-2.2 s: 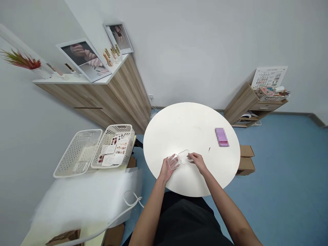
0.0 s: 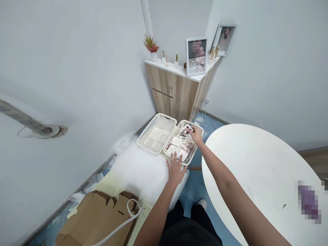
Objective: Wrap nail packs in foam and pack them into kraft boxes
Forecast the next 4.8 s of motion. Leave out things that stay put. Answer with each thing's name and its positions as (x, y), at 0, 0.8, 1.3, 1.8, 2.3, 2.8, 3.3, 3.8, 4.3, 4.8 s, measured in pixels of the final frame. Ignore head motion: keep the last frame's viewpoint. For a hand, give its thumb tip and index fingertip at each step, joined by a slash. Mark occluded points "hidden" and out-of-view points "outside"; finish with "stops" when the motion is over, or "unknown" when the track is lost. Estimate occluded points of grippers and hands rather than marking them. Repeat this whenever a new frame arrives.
clear hinged plastic case: (241, 192) (234, 190) (237, 188) (238, 191) (236, 193) (237, 193) (243, 173) stops
card of dark red press-on nails: (189, 129) (229, 188) (234, 189) (238, 194) (238, 193) (237, 193) (243, 173) stops
white foam sheet: (145, 172) (145, 172) (145, 172) (145, 172) (145, 172) (145, 172) (145, 172) (145, 172) (150, 173) (171, 179)
left hand: (187, 165)/(182, 155) (229, 194)/(230, 181) (231, 193)/(232, 182) (232, 198)/(234, 185) (231, 207)/(239, 197) (219, 196)/(222, 188) (181, 186)/(179, 178) (159, 195)/(148, 192) (151, 191)/(146, 191) (177, 177)/(168, 174)
right hand: (188, 130)/(188, 129) (242, 181)/(239, 178) (253, 196)/(253, 193) (250, 190)/(246, 186) (240, 206)/(235, 193) (239, 200)/(238, 188) (242, 177)/(243, 169) (189, 188)/(184, 178) (163, 201)/(161, 189) (203, 181)/(199, 175)

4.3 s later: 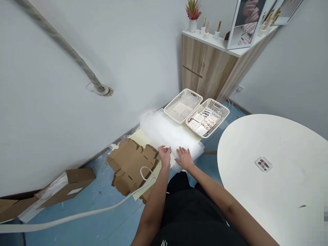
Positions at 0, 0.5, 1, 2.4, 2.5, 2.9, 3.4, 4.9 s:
clear hinged plastic case: (263, 165) (263, 165) (263, 165) (263, 165) (263, 165) (263, 165) (266, 162) (275, 202)
card of dark red press-on nails: (263, 165) (263, 165) (263, 165) (263, 165) (263, 165) (263, 165) (267, 163) (275, 203)
white foam sheet: (169, 137) (189, 141) (267, 151) (288, 177) (289, 176) (286, 179) (283, 181) (280, 190)
left hand: (169, 147)/(164, 146) (196, 133)/(189, 131) (283, 160)/(276, 153) (271, 188)/(265, 185) (275, 193)/(268, 190) (285, 196)/(273, 189) (259, 169)/(269, 160) (261, 211)/(267, 211)
right hand: (176, 158)/(176, 150) (217, 151)/(214, 146) outside (265, 203)/(266, 193) (267, 206)/(266, 194) (272, 210)/(275, 199) (276, 214)/(276, 200) (283, 224)/(279, 220)

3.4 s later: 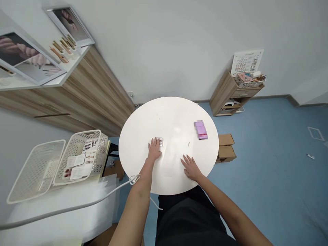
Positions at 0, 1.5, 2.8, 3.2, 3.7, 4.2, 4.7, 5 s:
clear hinged plastic case: (159, 142) (178, 163) hidden hidden hidden hidden hidden hidden
card of dark red press-on nails: (160, 142) (179, 163) hidden hidden hidden hidden hidden hidden
white foam sheet: (175, 143) (175, 152) (176, 152) (176, 158) (175, 152) (177, 156) (179, 161) (177, 157)
left hand: (159, 151)/(159, 139) (176, 179)/(178, 175) (173, 166)/(177, 157) (176, 167)/(178, 163) (172, 156)/(172, 153) (176, 167)/(177, 157) (179, 168)/(179, 168) (173, 157)/(174, 156)
right hand: (185, 168)/(181, 159) (189, 172)/(188, 171) (181, 165)/(176, 160) (183, 162)/(181, 161) (179, 155)/(177, 149) (181, 165)/(178, 157) (185, 166)/(183, 164) (181, 158)/(182, 155)

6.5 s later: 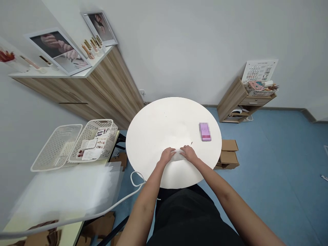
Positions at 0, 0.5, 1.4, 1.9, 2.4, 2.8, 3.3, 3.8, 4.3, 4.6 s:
white foam sheet: (177, 153) (180, 153) (182, 153) (177, 148) (176, 146) (175, 150) (175, 147) (174, 149) (175, 145) (175, 145)
left hand: (175, 152)/(176, 150) (176, 158)/(179, 153) (177, 162)/(180, 153) (177, 161)/(179, 155) (175, 163)/(180, 156) (173, 168)/(179, 160) (173, 168)/(177, 160) (167, 159)/(167, 161) (175, 157)/(175, 157) (179, 163)/(182, 158)
right hand: (180, 152)/(180, 150) (182, 153)/(182, 148) (190, 153)/(193, 148) (180, 158)/(178, 154) (181, 160)/(176, 153) (184, 158)/(181, 154) (179, 162)/(174, 155) (180, 162)/(174, 156) (179, 161)/(174, 155) (180, 159)/(177, 148)

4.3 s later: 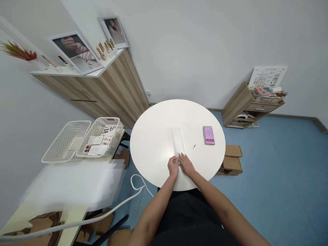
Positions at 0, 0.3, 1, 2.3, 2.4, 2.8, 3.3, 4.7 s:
left hand: (177, 159)/(178, 158) (181, 164)/(184, 160) (179, 163)/(186, 159) (178, 164)/(184, 162) (177, 164)/(183, 162) (179, 159)/(183, 154) (179, 145)/(181, 143) (178, 144)/(179, 142)
right hand: (182, 163)/(176, 157) (183, 161)/(180, 150) (183, 166)/(178, 154) (183, 156)/(176, 151) (185, 156)/(178, 152) (188, 154)/(181, 149) (187, 153)/(181, 145) (184, 144)/(182, 142)

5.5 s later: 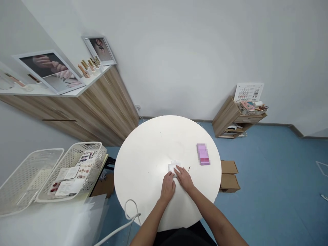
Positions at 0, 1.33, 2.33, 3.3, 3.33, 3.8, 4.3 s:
flat kraft box blank: outside outside outside outside (46, 237) (156, 184) (159, 184)
left hand: (172, 181)/(175, 173) outside outside outside outside (133, 233)/(146, 220) (153, 218)/(157, 214)
right hand: (178, 175)/(173, 169) outside outside outside outside (158, 216)/(150, 211) unknown

